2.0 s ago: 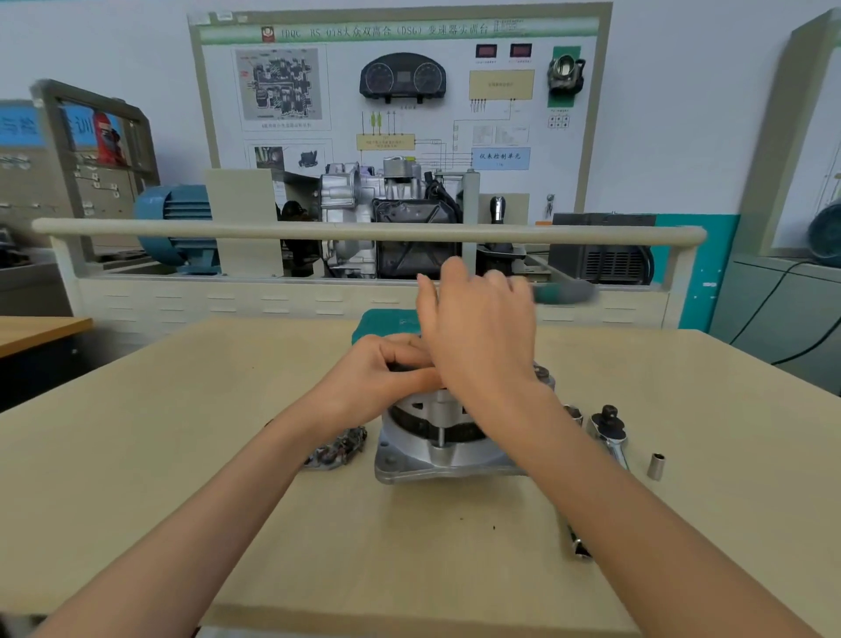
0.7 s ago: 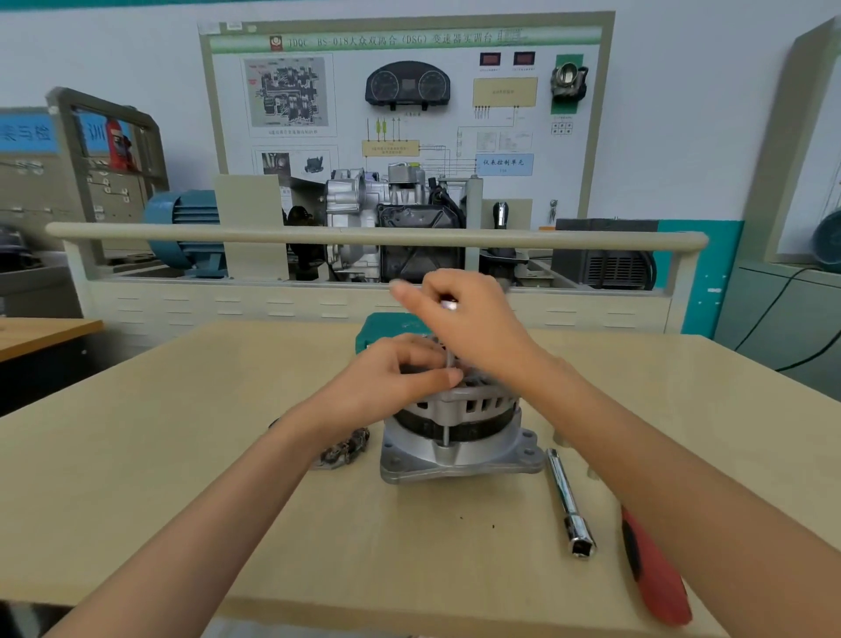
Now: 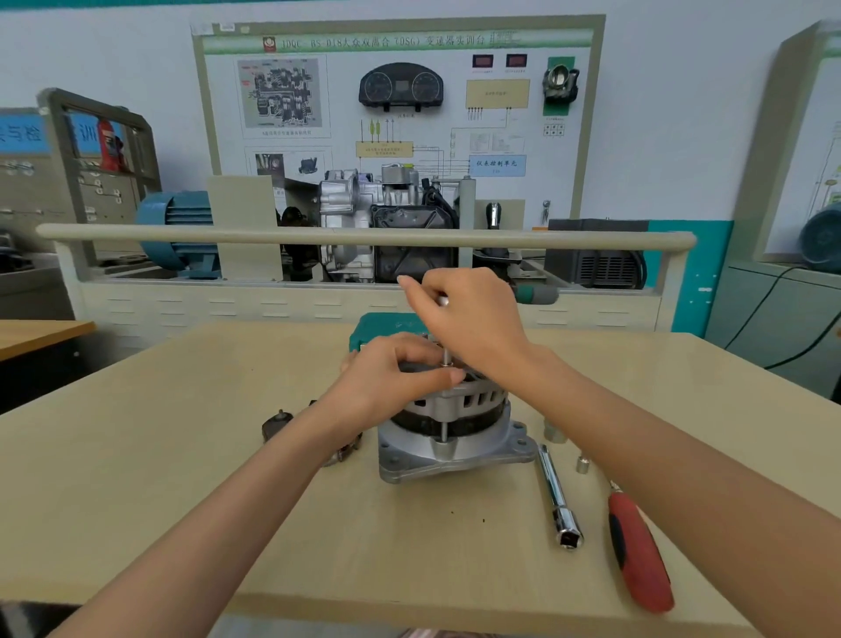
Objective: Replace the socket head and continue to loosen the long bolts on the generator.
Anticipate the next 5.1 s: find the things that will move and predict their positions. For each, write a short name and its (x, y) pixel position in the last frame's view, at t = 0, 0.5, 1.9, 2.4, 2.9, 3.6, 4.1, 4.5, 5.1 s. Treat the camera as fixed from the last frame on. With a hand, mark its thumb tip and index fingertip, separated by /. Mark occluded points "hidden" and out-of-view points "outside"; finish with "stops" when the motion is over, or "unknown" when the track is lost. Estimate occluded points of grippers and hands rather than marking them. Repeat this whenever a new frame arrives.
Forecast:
ratchet wrench with green and grey handle: (515, 293) (503, 282) (549, 330) (540, 306) (439, 304) (433, 306) (507, 285) (521, 287) (503, 271)
left hand: (470, 371)/(466, 370) (464, 368)/(442, 375) (445, 374)/(433, 377) (435, 382)/(431, 393) (450, 375)/(463, 364) (447, 373)/(454, 363) (449, 372)/(463, 356) (450, 367)/(455, 357) (458, 374)/(463, 364)
right hand: (400, 273)/(435, 315) (387, 278)/(421, 310) (417, 277)/(432, 286) (406, 292)/(421, 288) (400, 291)/(396, 310) (401, 294)/(393, 306) (401, 279)/(388, 273) (405, 270)/(401, 260) (405, 280)/(386, 256)

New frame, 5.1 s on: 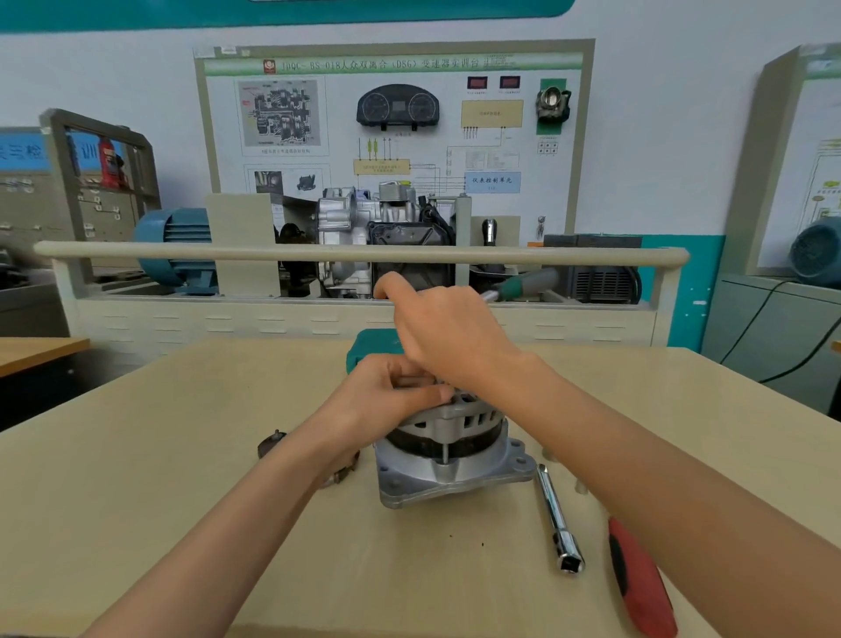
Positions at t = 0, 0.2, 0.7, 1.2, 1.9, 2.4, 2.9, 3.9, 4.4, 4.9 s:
ratchet wrench with green and grey handle: (499, 292) (518, 295) (535, 320) (543, 349) (527, 315) (512, 298) (526, 314) (556, 343) (538, 310) (534, 329)
left hand: (455, 394)/(460, 385) (452, 395)/(445, 393) (460, 390)/(443, 384) (448, 392)/(446, 390) (450, 384)/(441, 377) (455, 392)/(451, 387) (464, 389)/(450, 379) (465, 383)/(450, 377) (464, 386)/(453, 375) (454, 384)/(436, 380)
right hand: (402, 301)/(384, 277) (412, 300)/(404, 287) (423, 308)/(414, 297) (435, 310)/(424, 314) (417, 301)/(426, 298) (411, 308)/(433, 332) (424, 299)/(439, 325) (452, 299)/(460, 322) (431, 292)/(446, 321) (423, 294)/(435, 314)

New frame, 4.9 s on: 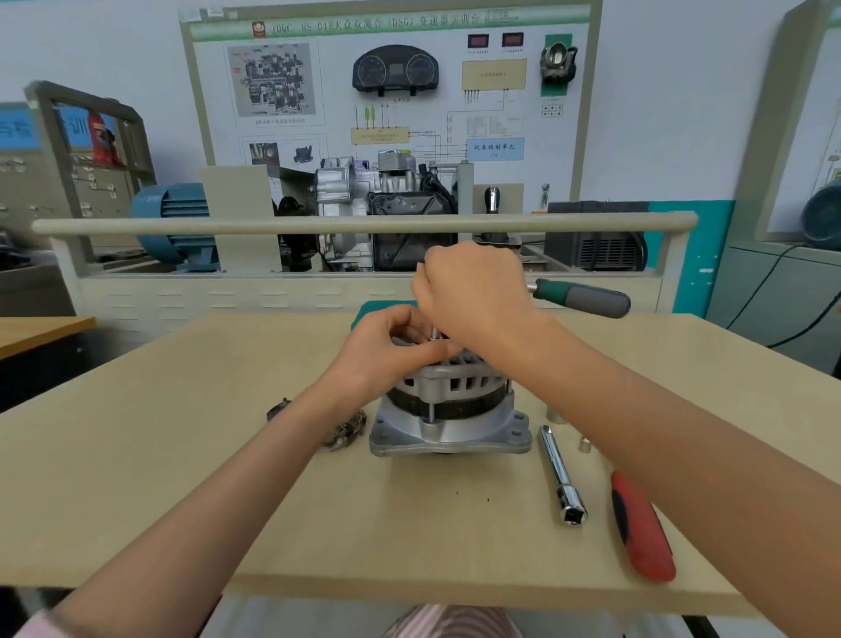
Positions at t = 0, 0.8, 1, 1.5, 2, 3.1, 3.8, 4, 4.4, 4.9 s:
ratchet wrench with green and grey handle: (539, 289) (511, 252) (499, 256) (516, 269) (514, 263) (543, 265) (534, 253) (547, 271) (530, 263) (532, 261)
left hand: (459, 346)/(441, 343) (450, 340)/(440, 339) (450, 343)/(449, 347) (455, 345)/(455, 331) (459, 343)/(459, 332) (474, 344)/(445, 339) (462, 345)/(473, 334) (468, 346)/(462, 337) (459, 347)/(463, 334) (465, 341)/(460, 342)
right hand: (426, 257)/(439, 276) (401, 257)/(423, 277) (391, 259)/(417, 282) (412, 248)/(432, 284) (417, 250)/(433, 280) (427, 246)/(448, 276) (413, 244)/(438, 276) (428, 248)/(449, 271) (412, 245)/(439, 275) (415, 238)/(442, 271)

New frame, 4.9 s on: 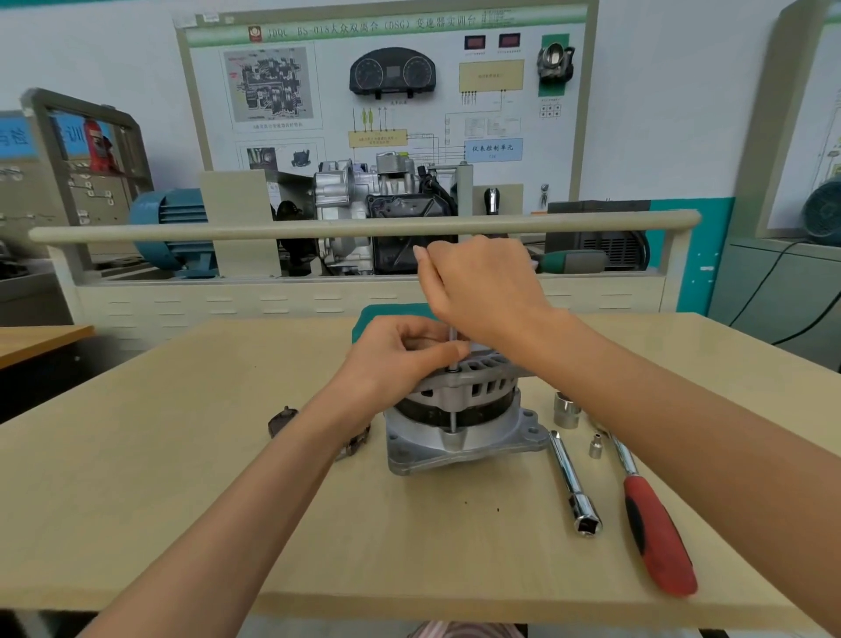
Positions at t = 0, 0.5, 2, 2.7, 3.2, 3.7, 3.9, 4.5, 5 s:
ratchet wrench with green and grey handle: (539, 263) (547, 267) (570, 279) (578, 255) (582, 261) (549, 268) (543, 267) (549, 265) (549, 270)
left hand: (471, 347)/(466, 348) (468, 351)/(463, 340) (485, 341)/(465, 337) (476, 332)/(490, 325) (442, 347)/(481, 327) (429, 330)/(457, 340) (450, 347)/(482, 338) (467, 339)/(477, 337) (477, 337)/(465, 346)
right hand: (418, 241)/(446, 274) (429, 238)/(453, 277) (460, 258)/(470, 273) (449, 240)/(480, 264) (448, 244)/(486, 267) (412, 255)/(452, 280) (405, 254)/(441, 281) (427, 245)/(448, 271) (427, 245)/(450, 273)

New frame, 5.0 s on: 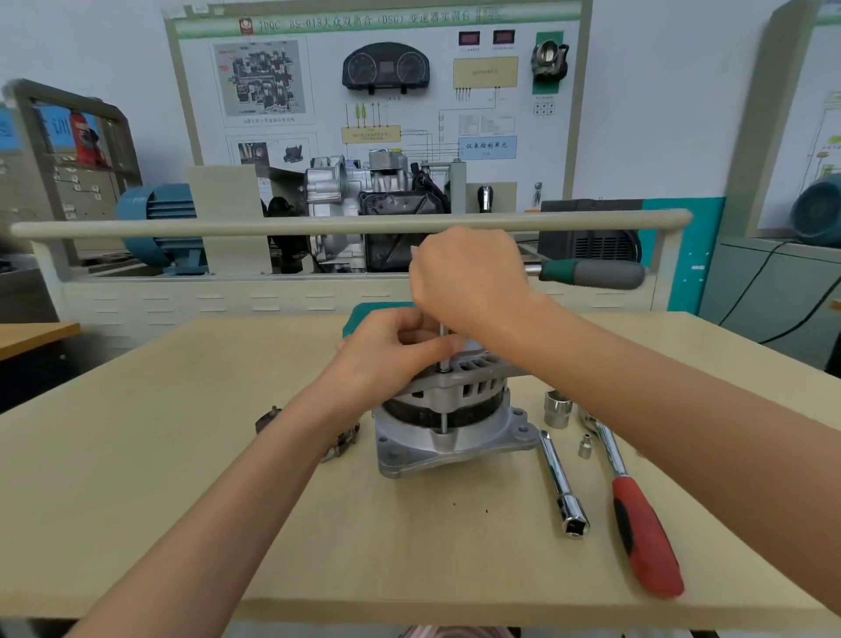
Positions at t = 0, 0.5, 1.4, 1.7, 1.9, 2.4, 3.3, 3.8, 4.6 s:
ratchet wrench with green and grey handle: (539, 270) (544, 269) (556, 289) (519, 248) (555, 287) (553, 278) (553, 273) (560, 279) (557, 279)
right hand: (415, 244)/(438, 272) (416, 246)/(446, 275) (433, 257)/(446, 278) (395, 256)/(435, 287) (435, 258)/(445, 276) (442, 260)/(445, 272) (429, 262)/(443, 281) stops

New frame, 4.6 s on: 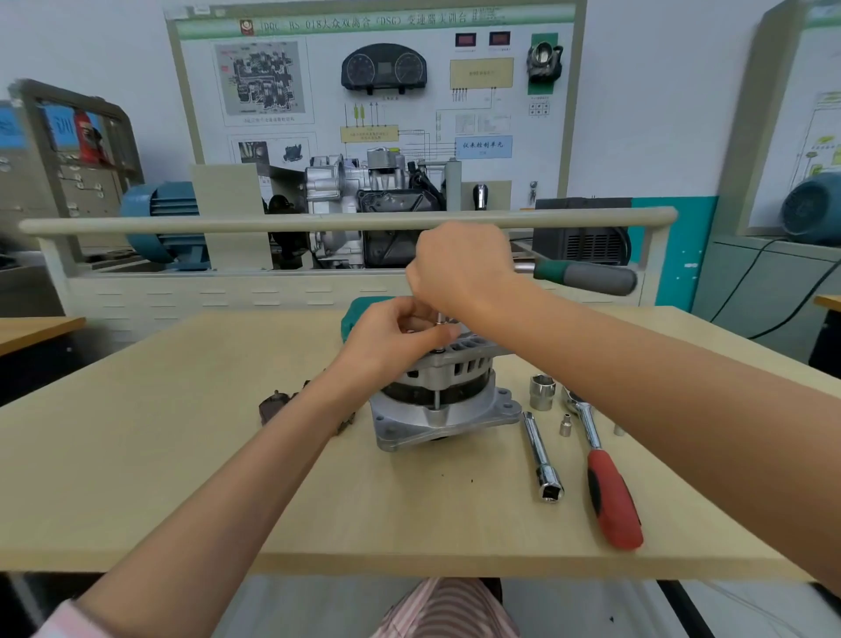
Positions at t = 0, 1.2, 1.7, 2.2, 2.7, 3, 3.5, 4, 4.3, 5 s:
ratchet wrench with green and grey handle: (536, 268) (502, 249) (529, 267) (432, 302) (510, 258) (430, 306) (434, 310) (517, 260) (506, 251) (533, 269)
left hand: (457, 328)/(447, 327) (446, 327)/(448, 327) (450, 331)/(439, 329) (445, 325)/(448, 317) (434, 334)/(436, 330) (447, 333)/(445, 329) (445, 332)/(451, 328) (452, 326)/(448, 327) (445, 331)/(438, 331) (457, 337)/(435, 331)
right hand: (423, 249)/(440, 265) (388, 245)/(420, 267) (406, 247)/(430, 258) (411, 253)/(425, 285) (404, 242)/(421, 262) (388, 227)/(404, 289) (388, 236)/(408, 285) (405, 234)/(437, 264) (394, 248)/(417, 266) (430, 246)/(441, 268)

